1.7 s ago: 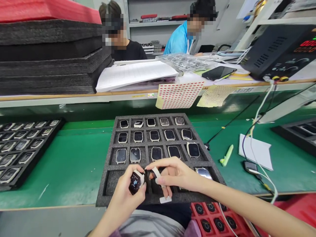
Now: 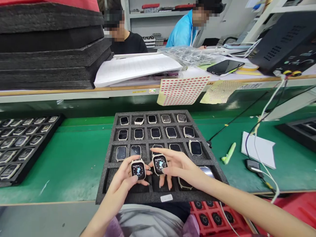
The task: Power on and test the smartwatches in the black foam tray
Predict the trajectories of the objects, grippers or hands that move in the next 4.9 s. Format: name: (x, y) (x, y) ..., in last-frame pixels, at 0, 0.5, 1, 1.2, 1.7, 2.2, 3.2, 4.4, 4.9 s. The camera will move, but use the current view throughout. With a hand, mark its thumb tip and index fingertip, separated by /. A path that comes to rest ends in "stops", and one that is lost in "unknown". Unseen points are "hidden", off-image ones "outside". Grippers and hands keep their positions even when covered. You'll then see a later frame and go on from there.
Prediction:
silver square smartwatch: (138, 170) (139, 172) (138, 174) (138, 176) (139, 178) (141, 177) (146, 183) (145, 187) hidden
silver square smartwatch: (159, 165) (160, 166) (158, 179) stops
silver square smartwatch: (185, 184) (185, 184) (185, 184) (185, 184) (183, 178) (196, 170) (194, 179) (191, 183) (200, 191)
left hand: (137, 173)/(140, 157) (141, 173)/(142, 159) (141, 174)/(142, 159) (142, 174)/(143, 161) (144, 181)/(143, 163) (152, 181)/(145, 164) (158, 183)/(151, 172) (157, 188)/(150, 182) unknown
right hand: (161, 170)/(150, 148) (159, 167)/(149, 151) (162, 189)/(147, 170) (169, 189)/(154, 167) (185, 178)/(179, 170) (190, 170)/(182, 165) (198, 180)/(183, 159) (193, 192)/(179, 168) (203, 197)/(184, 172)

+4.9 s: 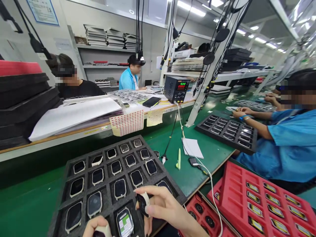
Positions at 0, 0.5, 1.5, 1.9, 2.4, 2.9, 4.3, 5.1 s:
silver square smartwatch: hidden hidden (109, 226) (106, 227) (104, 229) (103, 223) hidden outside
silver square smartwatch: (143, 203) (141, 203) (137, 201) (135, 203) (133, 201) (135, 198) (140, 205) (137, 203)
right hand: (147, 208)/(135, 192) (145, 203)/(132, 186) (137, 199)/(130, 183) (138, 199)/(130, 183) (139, 195)/(130, 181) (139, 197)/(129, 185) (145, 201)/(134, 192) (142, 199)/(131, 190)

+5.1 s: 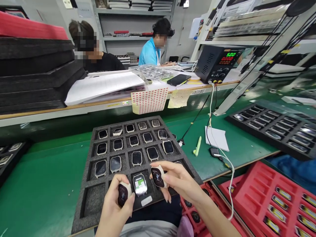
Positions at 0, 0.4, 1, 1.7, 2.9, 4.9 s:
silver square smartwatch: (124, 194) (129, 180) (131, 182) (131, 183) (128, 185) hidden
silver square smartwatch: (178, 163) (178, 163) (178, 163) hidden (170, 155) (175, 169)
left hand: (135, 187)/(127, 185) (126, 177)/(130, 167) (130, 181)/(133, 170) (132, 182)/(132, 171) (134, 184)/(130, 170) unknown
right hand: (162, 174)/(151, 164) (159, 173)/(150, 156) (156, 172)/(150, 158) (161, 185)/(152, 166) (175, 156)/(166, 142) (182, 169)/(167, 155)

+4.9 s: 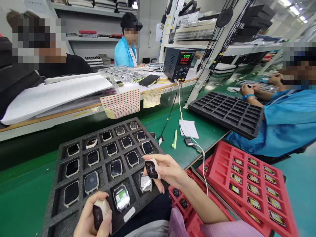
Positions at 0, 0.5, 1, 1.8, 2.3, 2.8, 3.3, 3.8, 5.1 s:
silver square smartwatch: hidden (98, 213) (109, 197) (109, 200) (106, 202) (106, 202) (102, 196) (104, 199) hidden
silver square smartwatch: (152, 169) (152, 168) (145, 168) (135, 181) (158, 162) stops
silver square smartwatch: (148, 148) (148, 148) (148, 148) (148, 148) (148, 148) (148, 148) (145, 146) (133, 161) (139, 174)
right hand: (157, 167)/(143, 156) (156, 167)/(143, 156) (146, 169)/(136, 152) (132, 186)/(125, 162) (156, 171)/(147, 157) (151, 154)/(145, 147) (140, 150)/(140, 139) (134, 164)/(123, 149) (149, 180)/(127, 164)

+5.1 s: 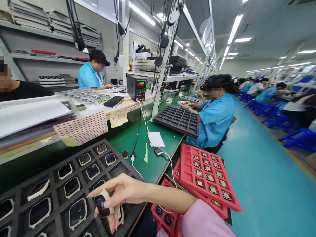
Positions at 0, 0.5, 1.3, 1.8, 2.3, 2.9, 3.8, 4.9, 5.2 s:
silver square smartwatch: hidden hidden outside outside outside outside (38, 219) (37, 228) (38, 232)
silver square smartwatch: (103, 203) (104, 202) (101, 196) (96, 200) (101, 196) (92, 201) (71, 185) (74, 197) (75, 198)
right hand: (112, 207)/(87, 198) (111, 207)/(87, 197) (101, 197)/(87, 186) (98, 199)/(84, 187) (98, 196)/(87, 184) (95, 205)/(83, 186) (71, 186)/(55, 178) (70, 201)/(57, 193) (73, 200)/(58, 194)

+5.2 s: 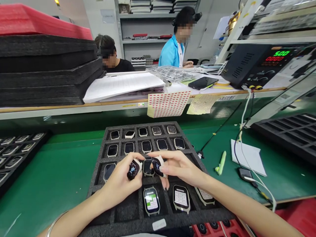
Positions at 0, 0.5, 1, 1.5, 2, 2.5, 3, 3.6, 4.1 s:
silver square smartwatch: (134, 169) (132, 167) (139, 163) (140, 163) (140, 166) (140, 167) (140, 168) (137, 168) (134, 169)
silver square smartwatch: (158, 166) (158, 166) (157, 157) (158, 159) (162, 159) (190, 161) hidden hidden hidden
silver square smartwatch: (166, 163) (166, 163) (166, 163) (166, 163) (166, 163) (166, 163) (166, 165) (156, 152) (155, 159)
left hand: (140, 171)/(145, 159) (139, 169)/(142, 157) (138, 162)/(143, 152) (138, 165)/(144, 154) (142, 167)/(145, 154) (144, 166)/(146, 159) (148, 179)/(146, 158) (144, 171)/(143, 156) (144, 173)/(142, 159)
right hand: (160, 169)/(147, 154) (160, 168)/(147, 153) (158, 158)/(150, 145) (157, 157)/(150, 146) (161, 172)/(155, 145) (194, 169)/(182, 152) (164, 165)/(164, 163) (157, 150)/(149, 137) (159, 157)/(148, 147)

